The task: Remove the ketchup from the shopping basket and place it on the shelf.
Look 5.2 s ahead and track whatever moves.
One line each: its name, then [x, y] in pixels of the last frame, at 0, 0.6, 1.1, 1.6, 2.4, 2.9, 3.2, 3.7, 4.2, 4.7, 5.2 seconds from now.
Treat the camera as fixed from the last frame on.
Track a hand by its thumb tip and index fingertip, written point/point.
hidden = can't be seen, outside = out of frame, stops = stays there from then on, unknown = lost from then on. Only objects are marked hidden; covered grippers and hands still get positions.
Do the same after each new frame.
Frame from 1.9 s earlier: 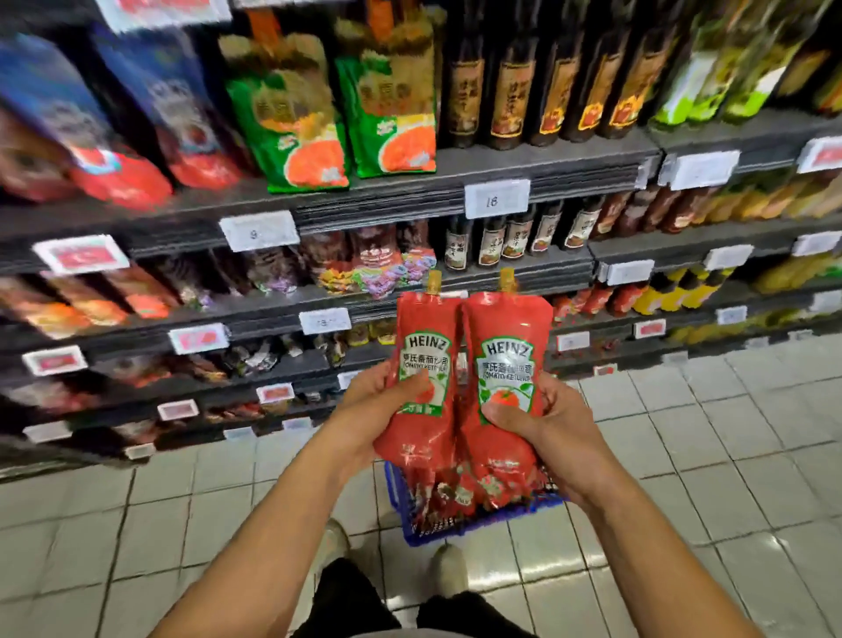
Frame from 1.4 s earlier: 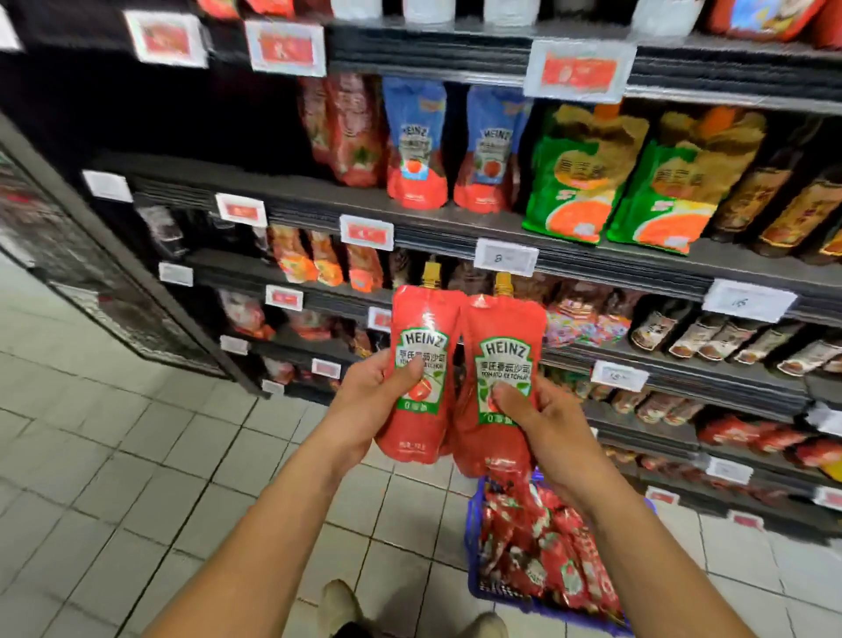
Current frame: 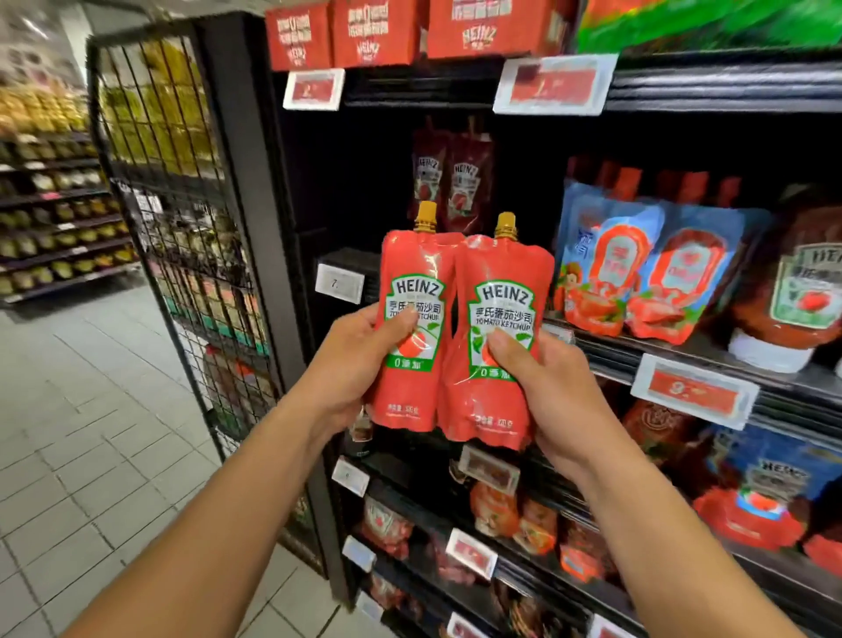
red Heinz ketchup pouch: [412, 329] [417, 235] [414, 214] [415, 206] [430, 198] [433, 191] [433, 190] [430, 189] [431, 198] [431, 198] hidden
red Heinz ketchup pouch: [497, 337] [475, 231] [440, 208] [455, 206] [464, 198] [464, 193] [462, 191] [455, 191] [458, 189] [458, 189] hidden
left hand: [418, 311]/[430, 313] [426, 223]/[428, 219] [405, 218]/[403, 199] [409, 229]/[382, 198] [417, 217]/[393, 196] [423, 213]/[400, 194] [423, 212]/[397, 190] [419, 211]/[391, 186] [450, 230]/[458, 216] [698, 392]/[725, 366] unknown
right hand: [490, 331]/[475, 329] [465, 219]/[456, 225] [426, 216]/[430, 214] [437, 234]/[449, 216] [443, 216]/[465, 209] [446, 211]/[466, 204] [445, 210]/[465, 205] [437, 220]/[447, 213] [447, 223]/[449, 217] [704, 396]/[716, 393] unknown

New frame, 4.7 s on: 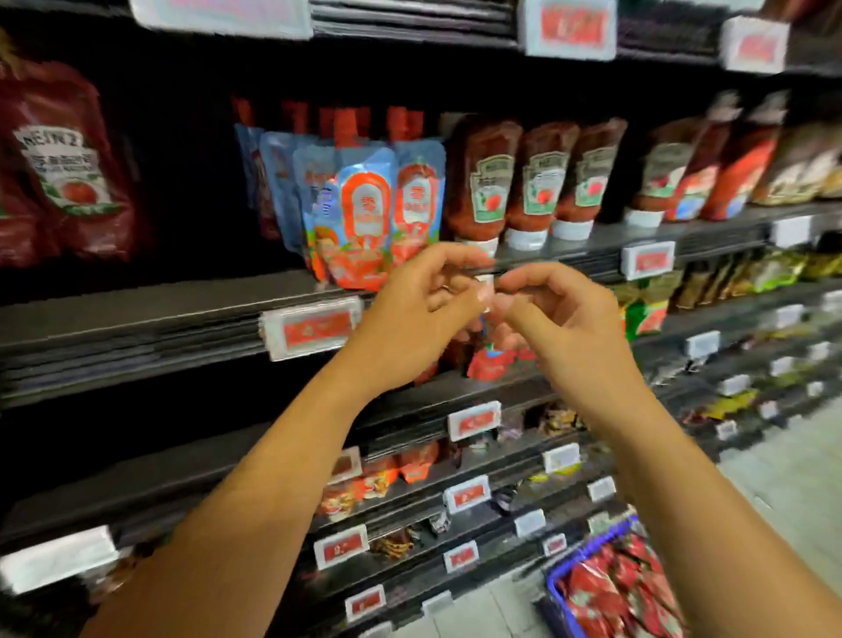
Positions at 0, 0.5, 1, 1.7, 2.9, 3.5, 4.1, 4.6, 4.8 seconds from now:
red Heinz ketchup pouch: hidden hidden hidden hidden [655, 632] [660, 637] [680, 552] [732, 473] [750, 460]
red Heinz ketchup pouch: hidden [670, 591] [670, 591] [670, 591] [656, 590] [681, 610] [717, 587] [801, 516] [815, 490]
left hand: [478, 295]/[490, 268] [801, 431]/[830, 422] [818, 466]/[837, 461] [735, 480]/[749, 475] [649, 611]/[638, 594] outside [692, 572]/[672, 567] [733, 488]/[727, 479] [748, 477]/[748, 464]
right hand: [489, 297]/[496, 290] outside outside [811, 519]/[802, 511] [655, 569]/[646, 577] [683, 593]/[674, 592] [723, 583]/[714, 568] [819, 491]/[767, 494] outside/[782, 472]

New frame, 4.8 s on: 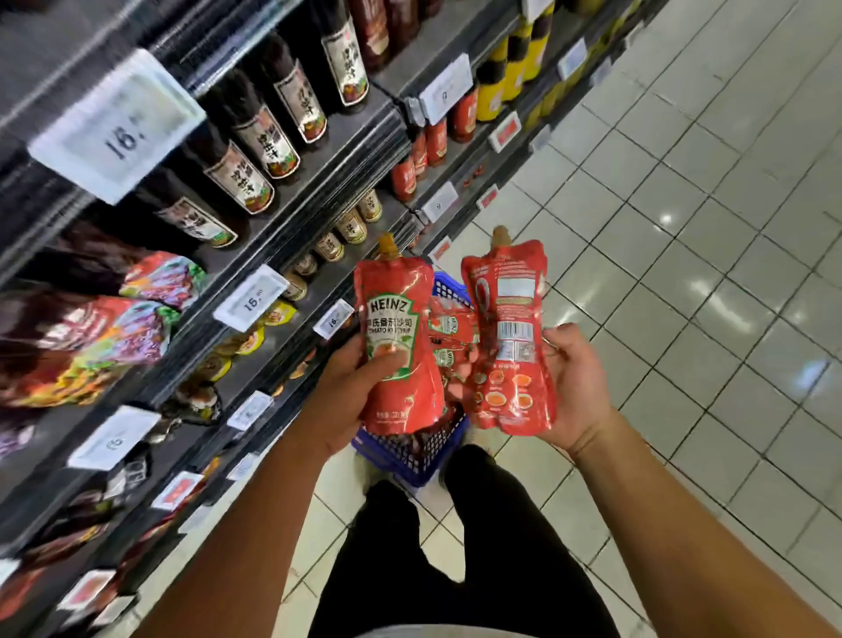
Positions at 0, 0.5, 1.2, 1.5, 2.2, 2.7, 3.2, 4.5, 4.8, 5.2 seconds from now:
red Heinz ketchup pouch: [395, 343] [339, 360] outside outside hidden hidden hidden hidden hidden hidden
red Heinz ketchup pouch: [508, 337] [471, 370] outside outside hidden hidden hidden hidden hidden hidden
left hand: [406, 358]/[410, 331] [362, 373]/[361, 336] outside outside unknown
right hand: [536, 330]/[467, 317] [456, 370]/[438, 308] outside outside unknown

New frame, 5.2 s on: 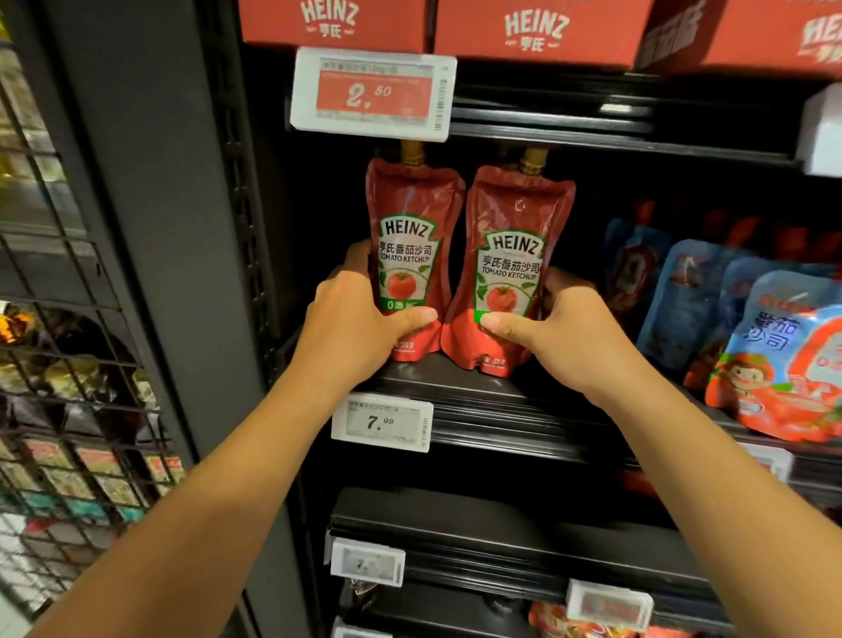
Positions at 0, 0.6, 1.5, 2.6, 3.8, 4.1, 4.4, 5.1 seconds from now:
red Heinz ketchup pouch: [408, 259] [406, 242] [409, 248] stops
red Heinz ketchup pouch: [508, 268] [490, 251] [491, 260] stops
left hand: [438, 310]/[391, 262] [422, 293]/[383, 247] [450, 309]/[422, 275] outside outside outside outside outside
right hand: [478, 316]/[492, 278] [466, 296]/[483, 264] [514, 313]/[533, 306] unknown

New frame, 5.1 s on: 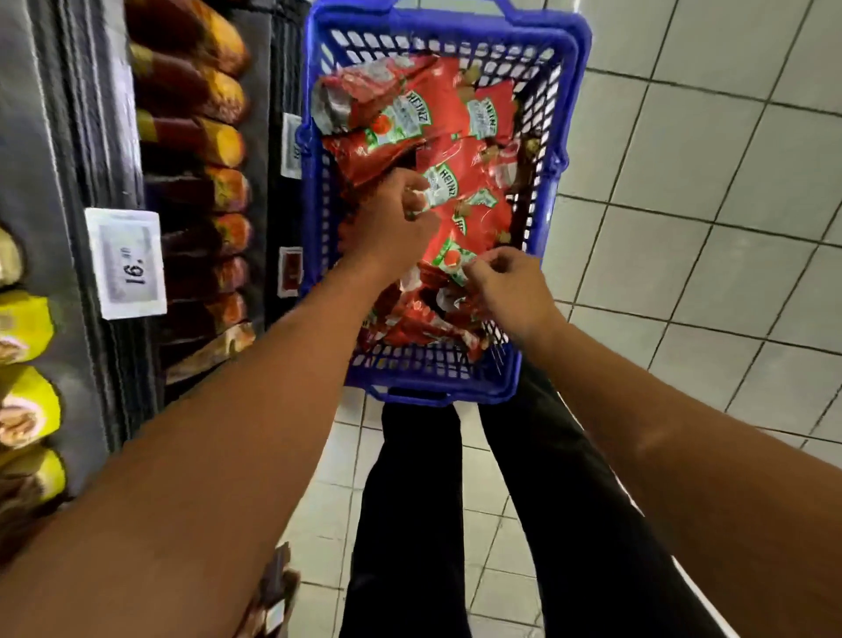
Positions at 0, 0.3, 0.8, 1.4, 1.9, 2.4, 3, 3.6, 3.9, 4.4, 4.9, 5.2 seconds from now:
red Heinz ketchup pouch: [439, 183] [436, 185] [440, 197] [399, 268] [402, 403] hidden hidden hidden hidden hidden hidden hidden
red Heinz ketchup pouch: [463, 246] [460, 239] [467, 246] [473, 317] [585, 393] hidden hidden hidden hidden hidden hidden hidden
left hand: [434, 217]/[432, 189] [431, 215]/[411, 167] [436, 219]/[410, 189] [404, 280]/[404, 268] [433, 523]/[427, 382] unknown
right hand: [468, 265]/[468, 277] [447, 238]/[424, 253] [463, 250]/[444, 262] [464, 321]/[449, 315] [598, 549]/[596, 464] unknown

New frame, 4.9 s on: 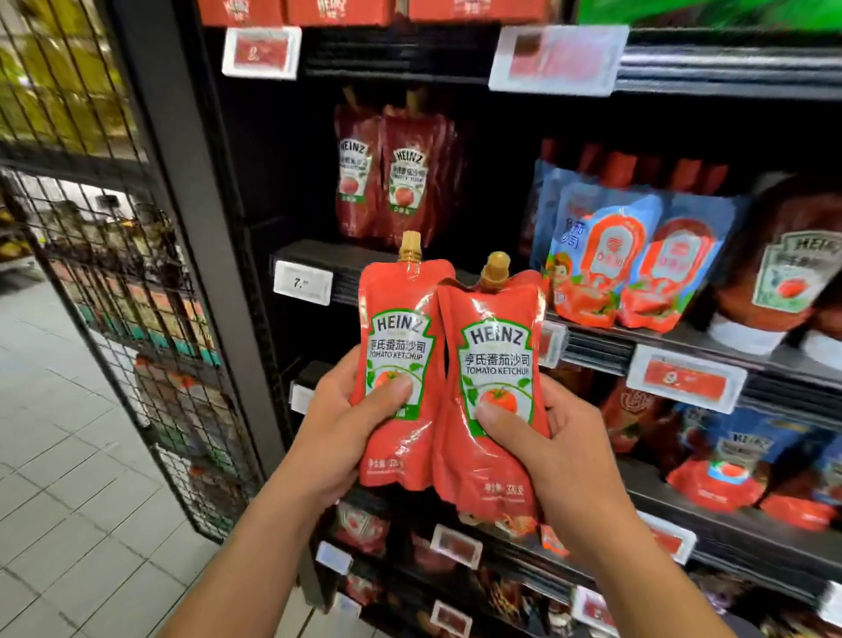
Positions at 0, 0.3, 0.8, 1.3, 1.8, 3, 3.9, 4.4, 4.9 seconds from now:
red Heinz ketchup pouch: [399, 371] [396, 280] [392, 186] [400, 194] [378, 186] [380, 189] [477, 197] [489, 185] [495, 177]
red Heinz ketchup pouch: [493, 392] [473, 293] [451, 203] [471, 209] [482, 189] [499, 170] hidden hidden hidden
left hand: [411, 375]/[414, 341] [408, 283]/[413, 257] [404, 197]/[401, 180] [404, 217]/[403, 193] [385, 206]/[375, 181] [382, 221]/[370, 190] [428, 227]/[417, 223] [413, 234]/[404, 223] [408, 235]/[403, 235]
right hand: [478, 410]/[476, 378] [458, 310]/[459, 288] [433, 221]/[448, 204] [449, 227]/[464, 223] [469, 202]/[491, 201] [495, 187]/[508, 190] [469, 238]/[494, 222] [469, 206]/[496, 200] [481, 201]/[501, 196]

